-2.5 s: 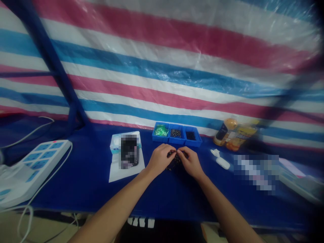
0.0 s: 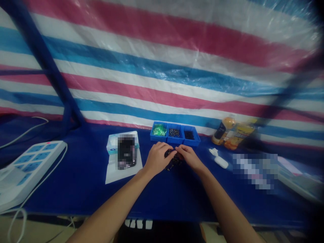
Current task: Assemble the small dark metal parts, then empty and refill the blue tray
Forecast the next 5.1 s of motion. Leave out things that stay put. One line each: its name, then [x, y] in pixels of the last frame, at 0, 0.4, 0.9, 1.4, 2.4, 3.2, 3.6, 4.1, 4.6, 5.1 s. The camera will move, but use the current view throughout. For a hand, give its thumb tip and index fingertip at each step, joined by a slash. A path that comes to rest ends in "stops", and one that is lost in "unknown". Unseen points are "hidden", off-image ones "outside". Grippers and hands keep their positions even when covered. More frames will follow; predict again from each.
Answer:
left hand: [175, 151]/[174, 150] [170, 148]/[170, 149] [169, 152]/[171, 152] [170, 152]/[171, 152] [170, 152]/[171, 152] [171, 152]/[172, 151] [173, 151]/[174, 151] [173, 150]/[174, 151] [171, 146]/[172, 149] [169, 150]/[170, 151]
right hand: [176, 148]/[179, 155] [179, 146]/[178, 144] [178, 157]/[177, 157] [180, 155]/[174, 153] [180, 156]/[177, 155] [178, 150]/[175, 149] [175, 151]/[173, 149] [174, 153]/[173, 152] [180, 145]/[179, 144] [179, 152]/[174, 150]

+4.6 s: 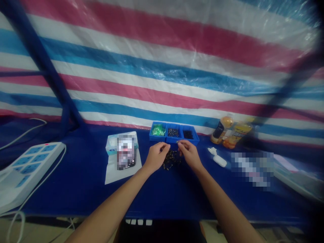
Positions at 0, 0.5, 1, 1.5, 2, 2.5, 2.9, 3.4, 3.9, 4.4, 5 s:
left hand: [170, 145]/[171, 149] [168, 150]/[169, 150] [169, 151]/[171, 150] [174, 154]/[173, 152] [174, 152]/[174, 149] [169, 149]/[171, 149] [162, 151]/[166, 150] [158, 152]/[165, 151] [162, 156]/[165, 155] [163, 156]/[165, 156] [163, 152]/[164, 154]
right hand: [179, 144]/[178, 143] [178, 152]/[174, 149] [176, 149]/[176, 149] [173, 152]/[175, 153] [176, 148]/[176, 153] [180, 146]/[178, 145] [174, 155]/[170, 154] [174, 157]/[170, 154] [176, 154]/[173, 152] stops

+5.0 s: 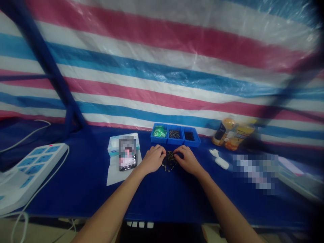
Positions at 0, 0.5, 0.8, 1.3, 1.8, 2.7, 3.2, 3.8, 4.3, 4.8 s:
small black cap piece: hidden hidden hidden hidden hidden hidden hidden [190, 164] [188, 150] [190, 149]
left hand: [164, 154]/[165, 155] [169, 150]/[170, 152] [169, 151]/[170, 152] [171, 151]/[169, 150] [166, 146]/[168, 145] [171, 152]/[173, 151] stops
right hand: [176, 155]/[173, 154] [173, 153]/[172, 153] [174, 153]/[172, 153] [174, 155]/[170, 153] [180, 147]/[181, 148] [176, 152]/[174, 152] [193, 156]/[190, 156] [191, 164]/[191, 165] [189, 151]/[188, 150] [189, 148]/[196, 155]

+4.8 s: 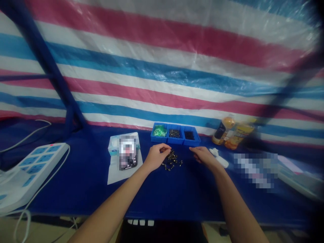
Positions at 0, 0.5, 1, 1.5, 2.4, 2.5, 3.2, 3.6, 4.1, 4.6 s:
small black cap piece: [190, 148] [184, 145] [175, 152] hidden hidden hidden hidden hidden hidden hidden
left hand: [170, 150]/[171, 150] [170, 151]/[172, 150] [172, 152]/[173, 151] [167, 146]/[168, 146] [164, 151]/[165, 153] [164, 151]/[165, 153] [164, 155]/[165, 155] [164, 155]/[164, 156] [165, 155]/[164, 156] [169, 152]/[169, 154]
right hand: [189, 147]/[196, 154] [186, 145]/[184, 147] [176, 152]/[176, 155] [188, 141]/[187, 140] [179, 151]/[178, 152] [178, 151]/[177, 152] [178, 151]/[177, 152] [178, 152]/[177, 152] [178, 152]/[177, 152] [174, 153]/[173, 151]

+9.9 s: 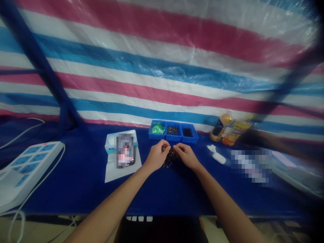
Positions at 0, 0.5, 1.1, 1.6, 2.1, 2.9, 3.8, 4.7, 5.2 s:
left hand: [169, 146]/[170, 147] [170, 147]/[170, 147] [172, 148]/[172, 144] [168, 145]/[170, 147] [164, 149]/[167, 148] [168, 148]/[169, 149] [170, 145]/[170, 154] [167, 149]/[167, 151] [169, 150]/[169, 149]
right hand: [174, 146]/[175, 153] [181, 141]/[181, 143] [177, 145]/[176, 150] [188, 138]/[187, 137] [175, 152]/[172, 151] [173, 150]/[172, 147] [173, 148]/[174, 152] [177, 152]/[174, 151] [176, 148]/[175, 147]

